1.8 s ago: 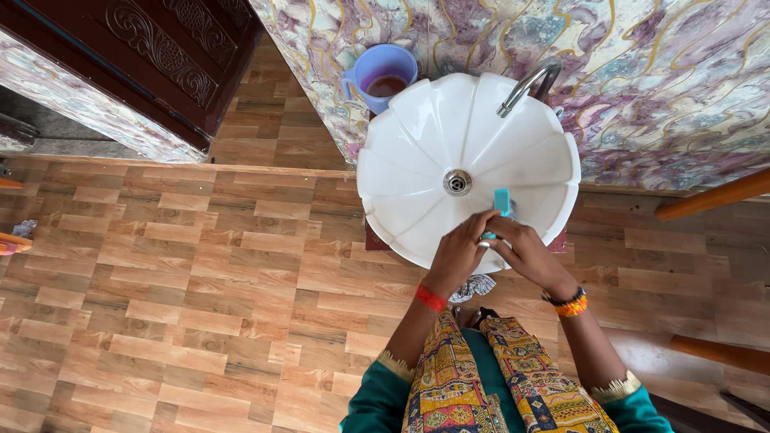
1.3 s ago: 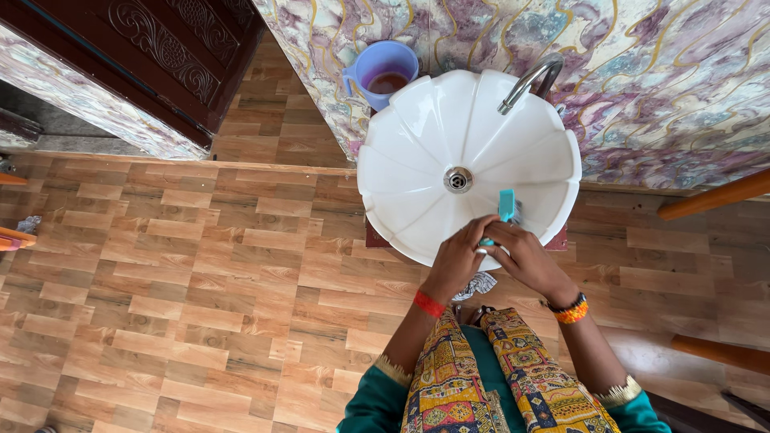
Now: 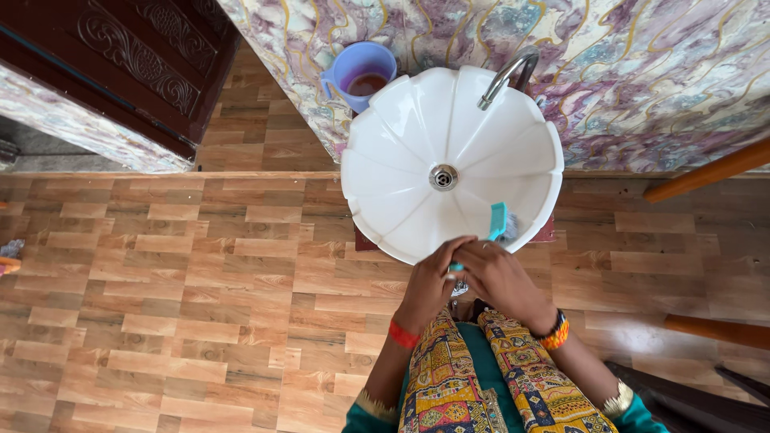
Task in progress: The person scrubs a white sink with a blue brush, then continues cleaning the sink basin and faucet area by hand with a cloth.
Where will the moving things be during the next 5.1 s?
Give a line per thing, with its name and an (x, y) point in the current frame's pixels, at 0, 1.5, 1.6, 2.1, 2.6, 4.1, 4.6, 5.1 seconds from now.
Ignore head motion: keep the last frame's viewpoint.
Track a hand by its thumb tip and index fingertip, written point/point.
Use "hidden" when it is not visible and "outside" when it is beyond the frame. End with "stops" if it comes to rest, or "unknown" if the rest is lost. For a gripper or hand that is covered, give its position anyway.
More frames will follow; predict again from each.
turquoise scrub brush: (493, 233) (507, 216) (509, 219) (509, 218) (507, 216) (474, 216) (471, 212) (465, 222)
left hand: (464, 272)/(469, 237) (472, 255)/(479, 220) (469, 260)/(479, 227) (466, 261)/(477, 224) (479, 254)/(482, 219) (468, 250)/(477, 221) (469, 250)/(472, 224) (460, 255)/(465, 230)
right hand: (455, 277)/(456, 262) (463, 264)/(462, 248) (459, 269)/(462, 254) (464, 264)/(462, 248) (466, 261)/(463, 247) (471, 257)/(468, 248) (473, 251)/(470, 242) (465, 264)/(462, 254)

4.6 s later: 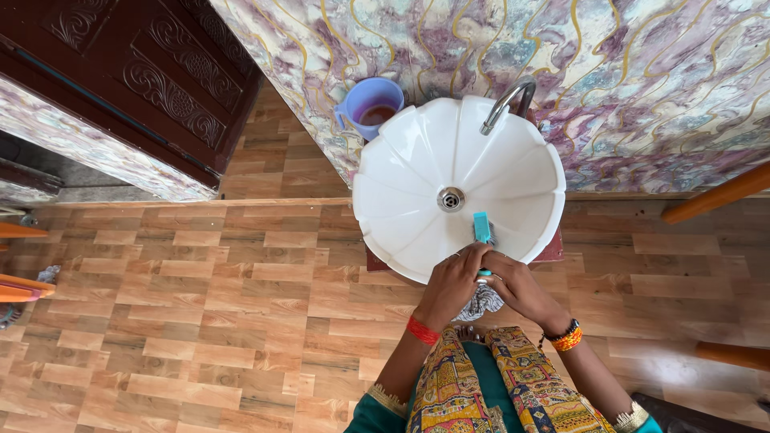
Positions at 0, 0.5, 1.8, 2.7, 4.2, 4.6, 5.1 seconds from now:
turquoise scrub brush: (482, 237) (477, 246) (469, 234) (476, 249) (472, 254) (470, 249) (469, 248)
left hand: (481, 274)/(483, 248) (473, 278)/(477, 254) (484, 272)/(484, 238) (490, 286)/(488, 247) (489, 290)/(492, 257) (489, 274)/(492, 244) (488, 273)/(490, 243)
right hand: (486, 275)/(482, 266) (477, 288)/(474, 278) (486, 259)/(476, 249) (486, 284)/(475, 274) (493, 281)/(483, 270) (493, 270)/(485, 261) (493, 272)/(482, 262)

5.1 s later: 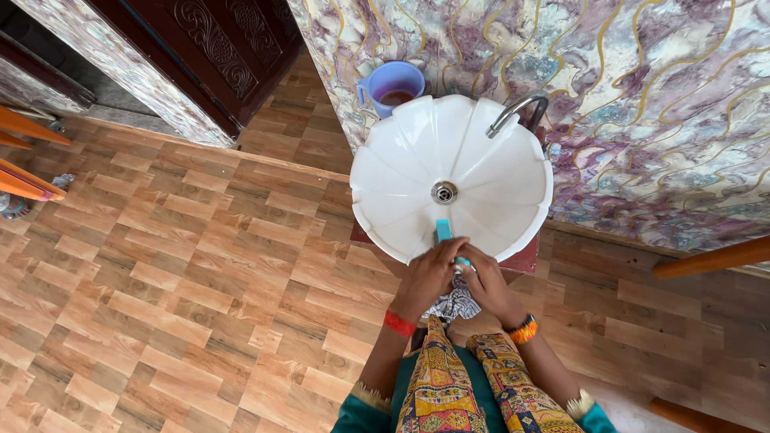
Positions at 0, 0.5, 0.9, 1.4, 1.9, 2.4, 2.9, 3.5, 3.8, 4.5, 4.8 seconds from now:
turquoise scrub brush: (445, 236) (445, 232) (447, 235) (447, 237) (444, 226) (439, 224) (421, 203) (382, 39) (382, 50) (380, 42) (372, 25)
left hand: (457, 264)/(465, 236) (452, 264)/(462, 233) (456, 267)/(463, 239) (454, 272)/(462, 240) (451, 256)/(460, 228) (438, 251)/(448, 223) (422, 202)/(433, 174) (380, 33)/(387, 6) (379, 44)/(385, 21) (376, 32)/(382, 6) (371, 17)/outside
right hand: (461, 263)/(454, 253) (460, 260)/(452, 248) (456, 265)/(448, 253) (455, 264)/(451, 250) (456, 257)/(454, 242) (441, 252)/(438, 242) (424, 192)/(423, 184) (377, 30)/(377, 30) (383, 37)/(379, 45) (379, 28)/(377, 31) (372, 9)/(370, 8)

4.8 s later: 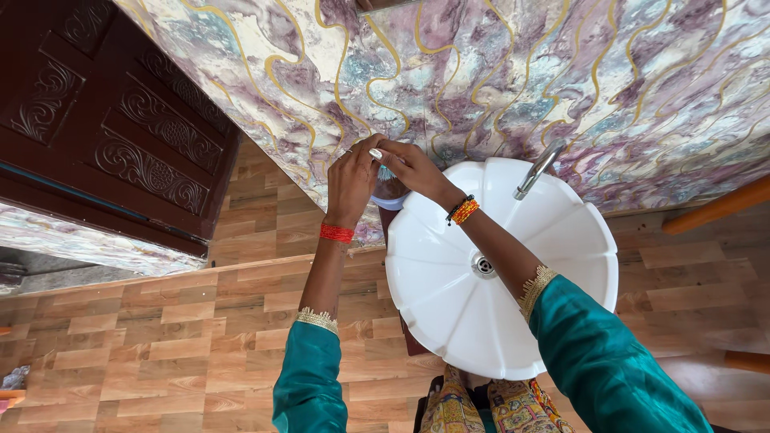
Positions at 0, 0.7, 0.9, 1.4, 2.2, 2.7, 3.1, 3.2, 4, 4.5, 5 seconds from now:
turquoise scrub brush: (381, 168) (406, 190) (450, 225) (549, 362) (549, 368) (545, 362) (539, 331) (546, 364) (545, 328) (549, 334) (544, 349)
left hand: (377, 160)/(378, 134) (399, 187)/(407, 160) (439, 246)/(456, 222) (547, 364)/(552, 332) (575, 422)/(567, 395) (573, 411)/(561, 384) (567, 377)/(558, 349) (581, 412)/(572, 386) (565, 376)/(560, 348) (562, 374)/(559, 350) (572, 395)/(569, 368)
right hand: (378, 155)/(369, 149) (404, 187)/(392, 179) (460, 256)/(448, 241) (552, 365)/(538, 355) outside/(567, 421) outside/(559, 409) (559, 382)/(548, 367) (579, 424)/(566, 403) (561, 388)/(552, 370) (567, 393)/(559, 377) (571, 408)/(559, 391)

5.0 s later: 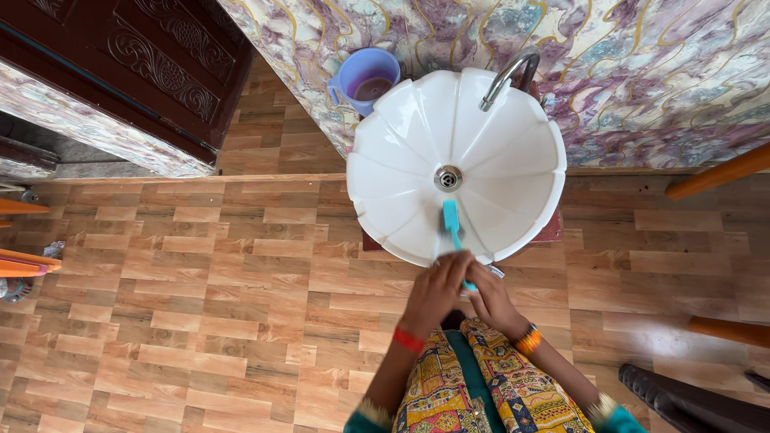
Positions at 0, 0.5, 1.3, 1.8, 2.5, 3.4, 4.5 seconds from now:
turquoise scrub brush: (455, 237) (437, 224) (423, 230) (431, 226) (450, 203) (452, 204) (434, 222)
left hand: (469, 278)/(470, 252) (461, 257)/(464, 233) (444, 263)/(445, 242) (445, 256)/(447, 231) (457, 230)/(459, 206) (468, 230)/(469, 207) (450, 235)/(446, 223)
right hand: (465, 288)/(462, 277) (463, 260)/(455, 247) (453, 258)/(442, 249) (453, 253)/(444, 243) (454, 229)/(447, 218) (465, 230)/(456, 218) (458, 230)/(448, 224)

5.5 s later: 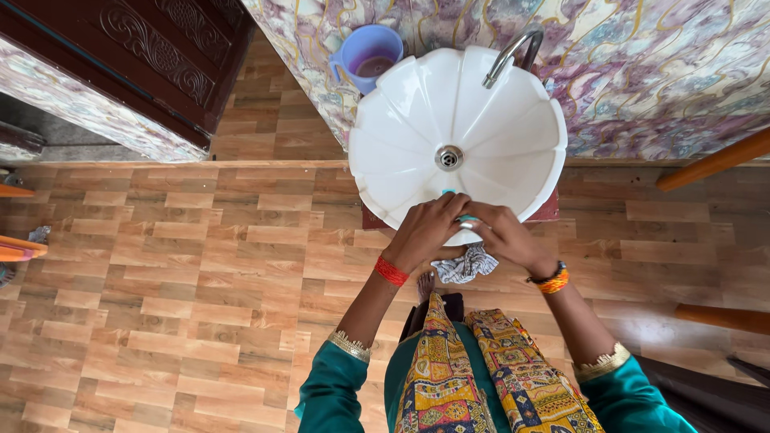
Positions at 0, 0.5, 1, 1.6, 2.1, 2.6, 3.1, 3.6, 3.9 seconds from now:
turquoise scrub brush: (456, 207) (471, 216) (477, 221) (459, 196) (456, 191) (464, 185) (457, 186) (455, 190) (453, 211)
left hand: (459, 227)/(462, 205) (469, 224)/(467, 203) (476, 228)/(470, 210) (466, 227)/(478, 184) (464, 232)/(484, 190) (466, 218)/(474, 186) (471, 218)/(477, 190) (479, 217)/(480, 192) (477, 239)/(480, 213)
right hand: (467, 221)/(459, 213) (476, 214)/(467, 207) (483, 219)/(473, 217) (466, 223)/(460, 208) (468, 219)/(462, 210) (467, 214)/(463, 204) (474, 218)/(466, 207) (478, 216)/(473, 209) (477, 241)/(470, 232)

